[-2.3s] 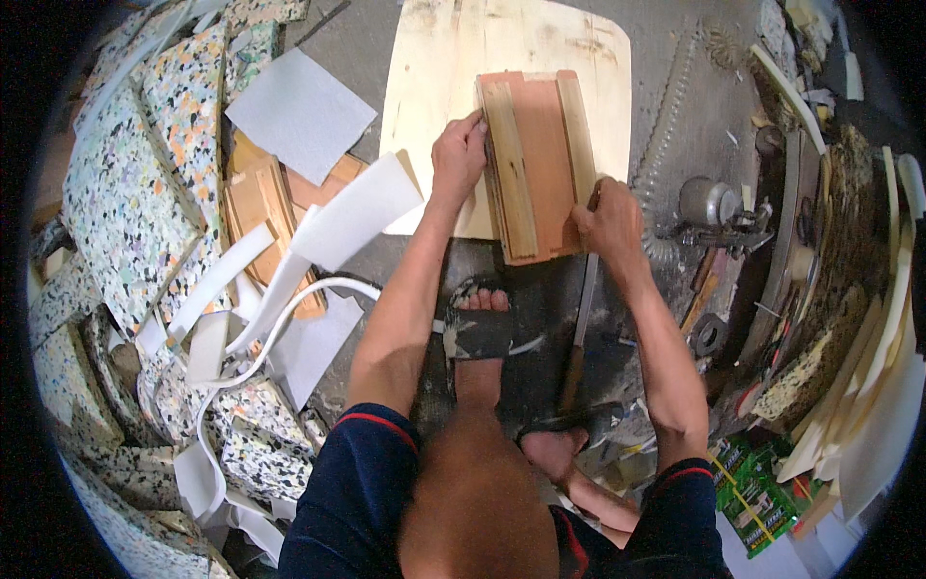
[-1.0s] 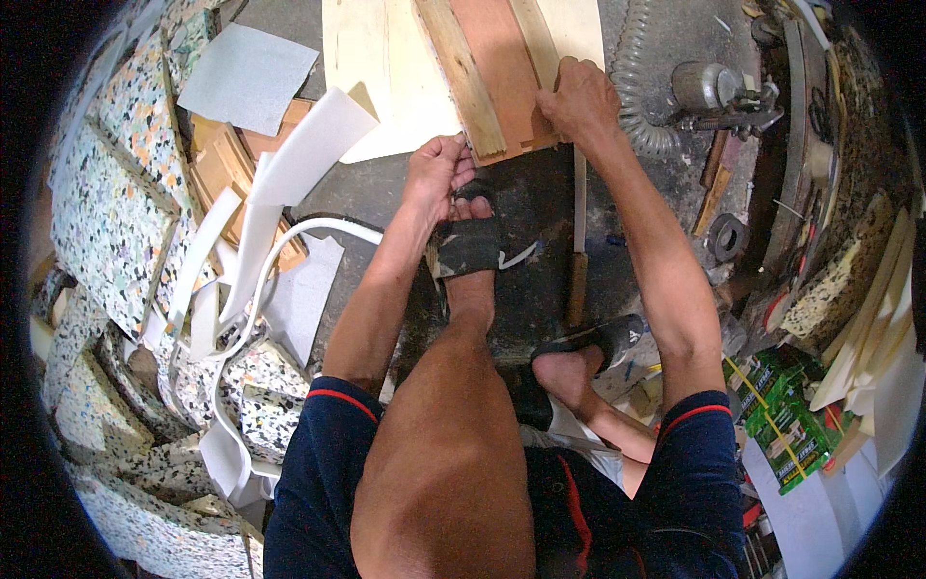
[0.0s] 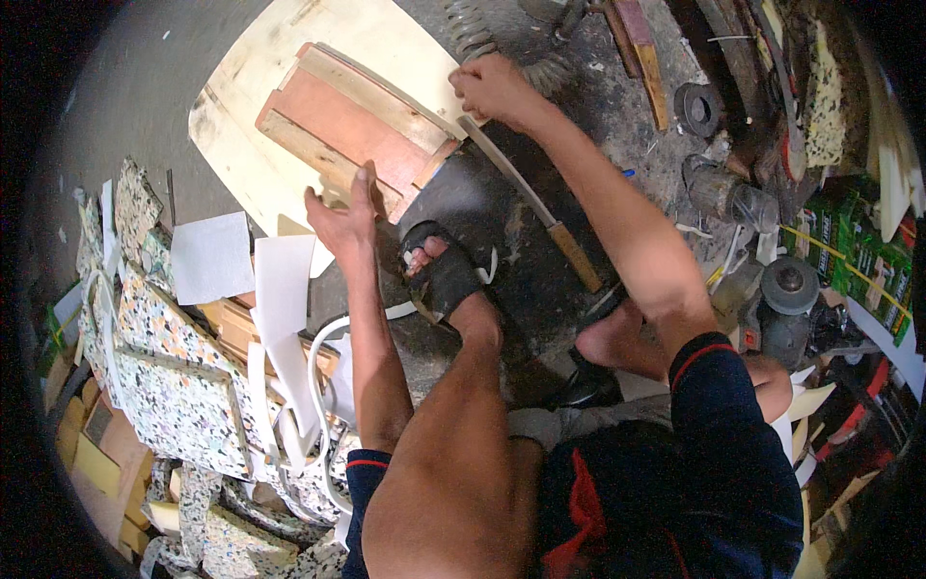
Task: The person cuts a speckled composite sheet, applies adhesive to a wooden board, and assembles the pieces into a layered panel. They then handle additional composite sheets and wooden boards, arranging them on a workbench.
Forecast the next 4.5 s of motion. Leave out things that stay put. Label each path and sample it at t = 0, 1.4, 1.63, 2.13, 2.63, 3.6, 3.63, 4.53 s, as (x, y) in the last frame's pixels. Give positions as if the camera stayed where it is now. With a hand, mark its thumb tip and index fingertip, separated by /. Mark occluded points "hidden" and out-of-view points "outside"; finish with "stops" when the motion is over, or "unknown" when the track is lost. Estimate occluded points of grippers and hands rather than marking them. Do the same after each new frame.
wooden panel with speckled foam layer: (359, 130) (293, 147) (292, 145) (291, 147) (295, 147) (265, 103) (267, 102) (264, 85)
left hand: (361, 171)/(305, 194) (266, 135)/(262, 144) (257, 140)/(255, 140) (259, 141)/(255, 138) (270, 145)/(263, 142) (230, 142)/(235, 128) (237, 142)/(238, 128) (286, 108)/(263, 106)
right hand: (449, 83)/(454, 90) (373, 172)/(341, 133) (367, 159)/(335, 135) (361, 166)/(336, 138) (369, 186)/(341, 140) (340, 156)/(318, 114) (342, 152)/(320, 109) (298, 88)/(295, 50)

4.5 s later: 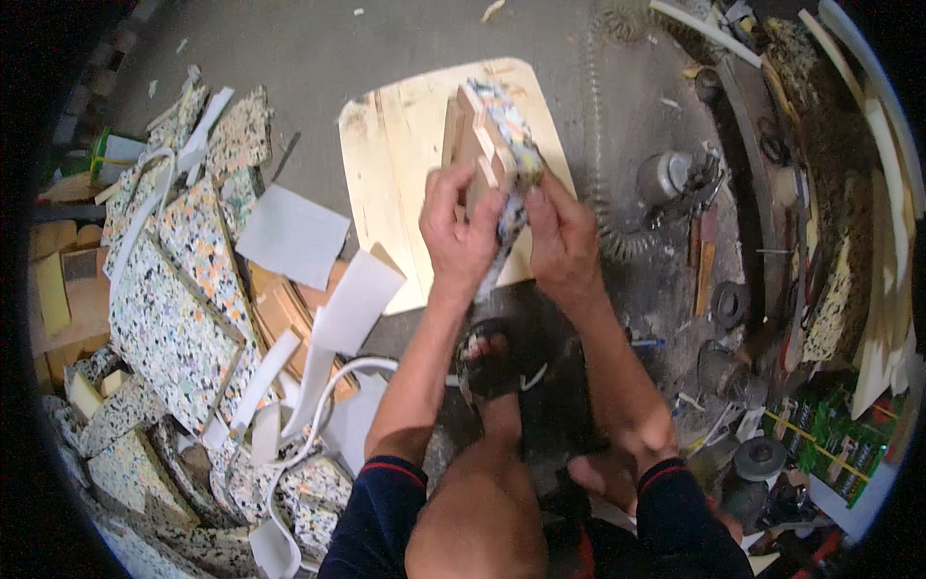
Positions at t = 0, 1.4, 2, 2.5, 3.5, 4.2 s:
wooden panel with speckled foam layer: (493, 159) (456, 212) (526, 217) (514, 230) (506, 214) (495, 231)
left hand: (499, 188)/(474, 169) (425, 163)/(430, 169) (514, 276)/(506, 234) (488, 217)/(498, 220) (492, 239)/(472, 207) (455, 182)/(451, 166)
right hand: (530, 188)/(525, 152) (494, 186)/(460, 166) (608, 168)/(533, 160) (557, 201)/(522, 184) (554, 235)/(524, 205) (508, 155)/(497, 137)

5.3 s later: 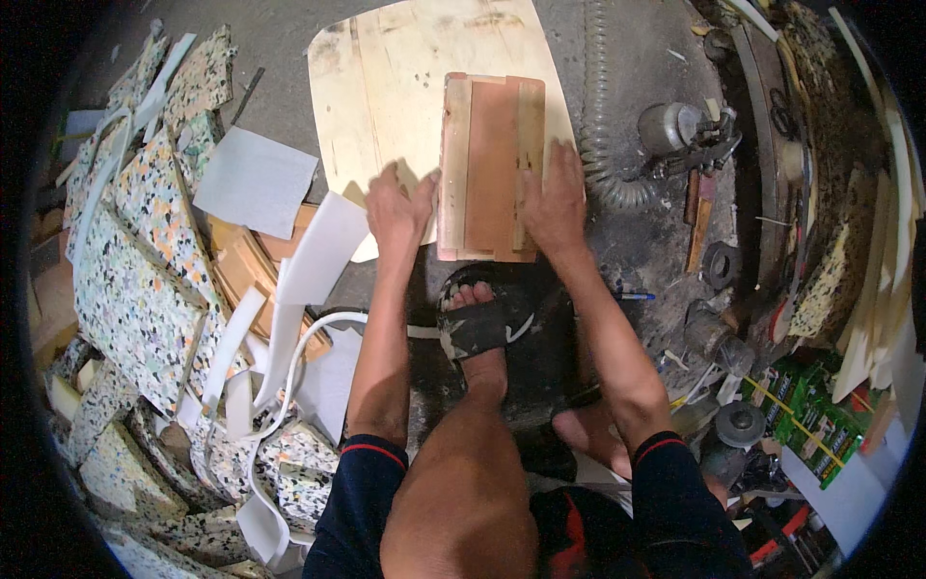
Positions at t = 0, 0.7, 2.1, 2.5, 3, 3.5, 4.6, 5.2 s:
wooden panel with speckled foam layer: (492, 168) (506, 169) (530, 280) (517, 247) (492, 237) (306, 401) (254, 453) (231, 495)
long knife with wooden handle: hidden hidden hidden hidden hidden (567, 256) (578, 282) (578, 322)
left hand: (434, 170)/(400, 168) (487, 191)/(465, 193) (476, 246)/(448, 159) (472, 278)/(465, 252) (476, 286)/(468, 254) (315, 451)/(295, 424) (241, 471)/(239, 478) (222, 453)/(201, 458)
right hand: (526, 176)/(559, 141) (525, 191)/(555, 170) (547, 261)/(556, 182) (540, 309)/(546, 256) (545, 312)/(539, 269) (541, 313)/(547, 295) (561, 321)/(583, 310) (584, 315)/(607, 308)

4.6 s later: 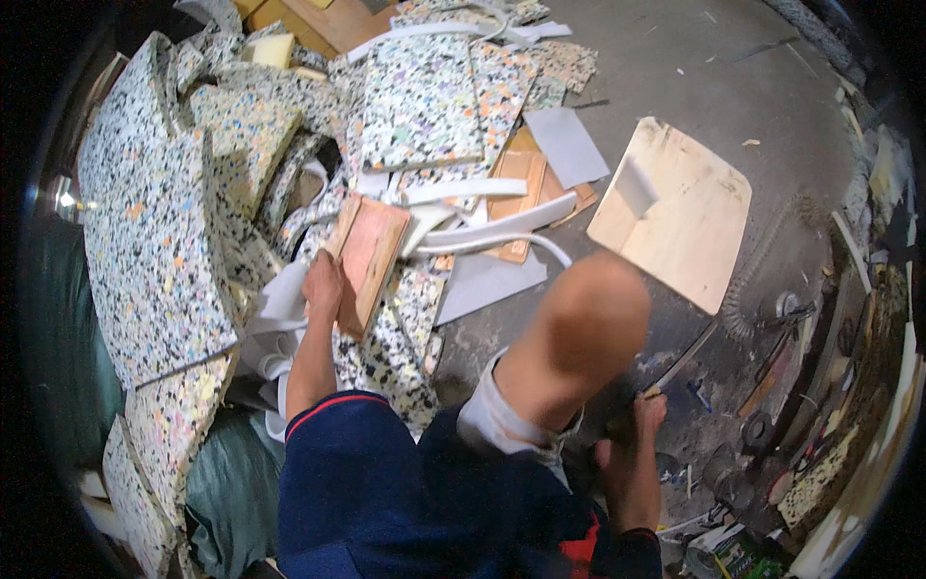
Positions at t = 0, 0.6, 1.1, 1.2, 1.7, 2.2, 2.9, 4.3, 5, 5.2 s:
wooden panel with speckled foam layer: (363, 263) (306, 257) hidden hidden hidden hidden hidden hidden hidden hidden
long knife with wooden handle: (680, 362) (665, 384) (694, 352) stops
green and purple speckled foam sheet: (421, 101) (421, 101) (420, 102) (415, 100) (337, 120) (339, 129) (349, 138) stops
long orange speckled foam sheet: (501, 101) (501, 101) (501, 101) (501, 101) (501, 101) (501, 101) (500, 135) (662, 229) (667, 213) (667, 213)
narrower white foam strip: (463, 190) (463, 190) (463, 190) (463, 190) (463, 190) (463, 190) (430, 154) (448, 164) stops
small white foam square: (634, 185) (634, 185) (634, 185) (634, 185) (634, 185) (670, 173) (646, 152) stops
left hand: (335, 259)/(324, 261) (350, 231)/(329, 213) (415, 163)/(428, 133) (398, 158)/(410, 126) (324, 194)/(334, 167) (362, 211)/(344, 182) (499, 142)/(469, 130) (444, 213)/(434, 208) (483, 211)/(477, 202) (475, 212)/(463, 210)
right hand: (640, 394)/(656, 399) (660, 397)/(674, 406) (676, 354)/(687, 360) (678, 338)/(687, 343) (679, 230)/(700, 242) (686, 215)/(696, 224) (656, 200)/(668, 203) (697, 225)/(705, 233) (568, 219)/(578, 216) (549, 222)/(559, 224)

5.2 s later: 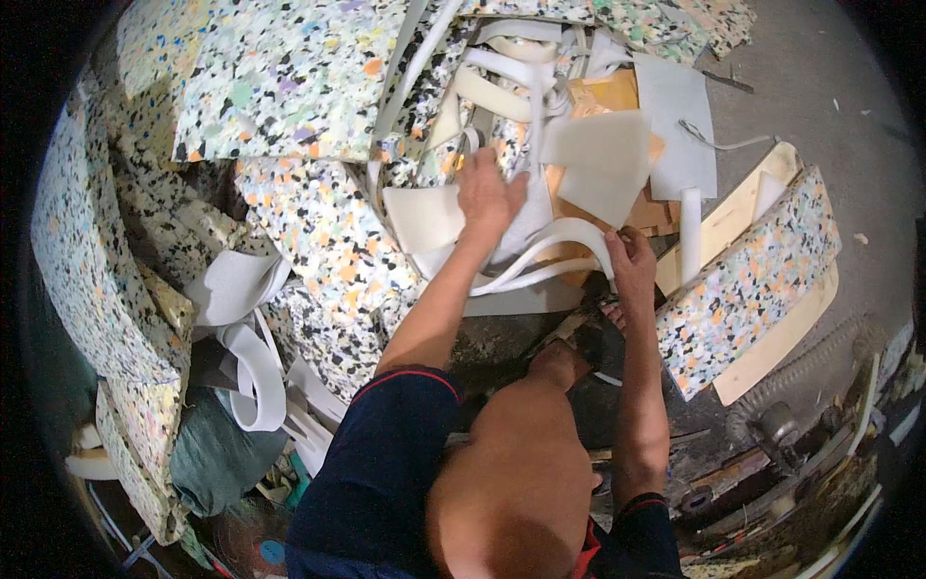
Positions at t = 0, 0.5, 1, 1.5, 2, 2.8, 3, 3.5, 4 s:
tan wooden board with raised strips: (600, 181) (604, 192) (673, 211) (759, 186) (761, 330) (734, 328) (733, 327) (726, 322) (743, 329)
wide white foam strip: (550, 243) (562, 342) stops
cream rectangular foam pad: (425, 217) (425, 217) (431, 228) (472, 226) stops
long thin white foam offcut: (543, 274) (543, 274) (543, 274) (598, 269) (635, 266) (671, 282) stops
left hand: (512, 171)/(495, 161) (447, 172)/(435, 154) (415, 161)/(409, 143) (574, 296)/(595, 238) (577, 264)/(575, 252) (649, 319)/(663, 294) (656, 309)/(666, 297) (666, 308)/(658, 288) (698, 321)/(696, 288)
right hand: (610, 233)/(621, 229) (582, 227)/(589, 227) (633, 252)/(634, 238) (658, 212)/(690, 197) (744, 336)/(736, 326) (720, 335)/(716, 335) (720, 336)/(715, 336) (718, 330)/(715, 343) (743, 338)/(739, 341)

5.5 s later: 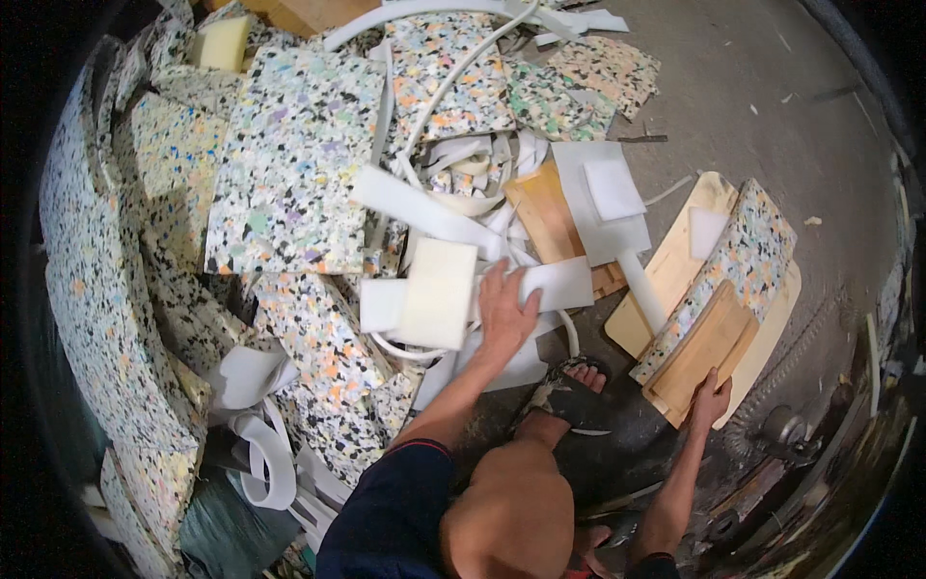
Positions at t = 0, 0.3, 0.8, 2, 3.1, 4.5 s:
wide white foam strip: (492, 294) (454, 286) (481, 292) (419, 321) stops
left hand: (536, 293)/(519, 267) (455, 284)/(421, 258) (474, 291)/(444, 265) (408, 345)/(367, 313) (179, 331)/(146, 310) (173, 195)/(165, 192)
right hand: (715, 368)/(720, 368) (717, 367)/(724, 368) (717, 361)/(727, 370) (688, 398)/(704, 400) (735, 351)/(746, 346) (477, 112)/(488, 104)

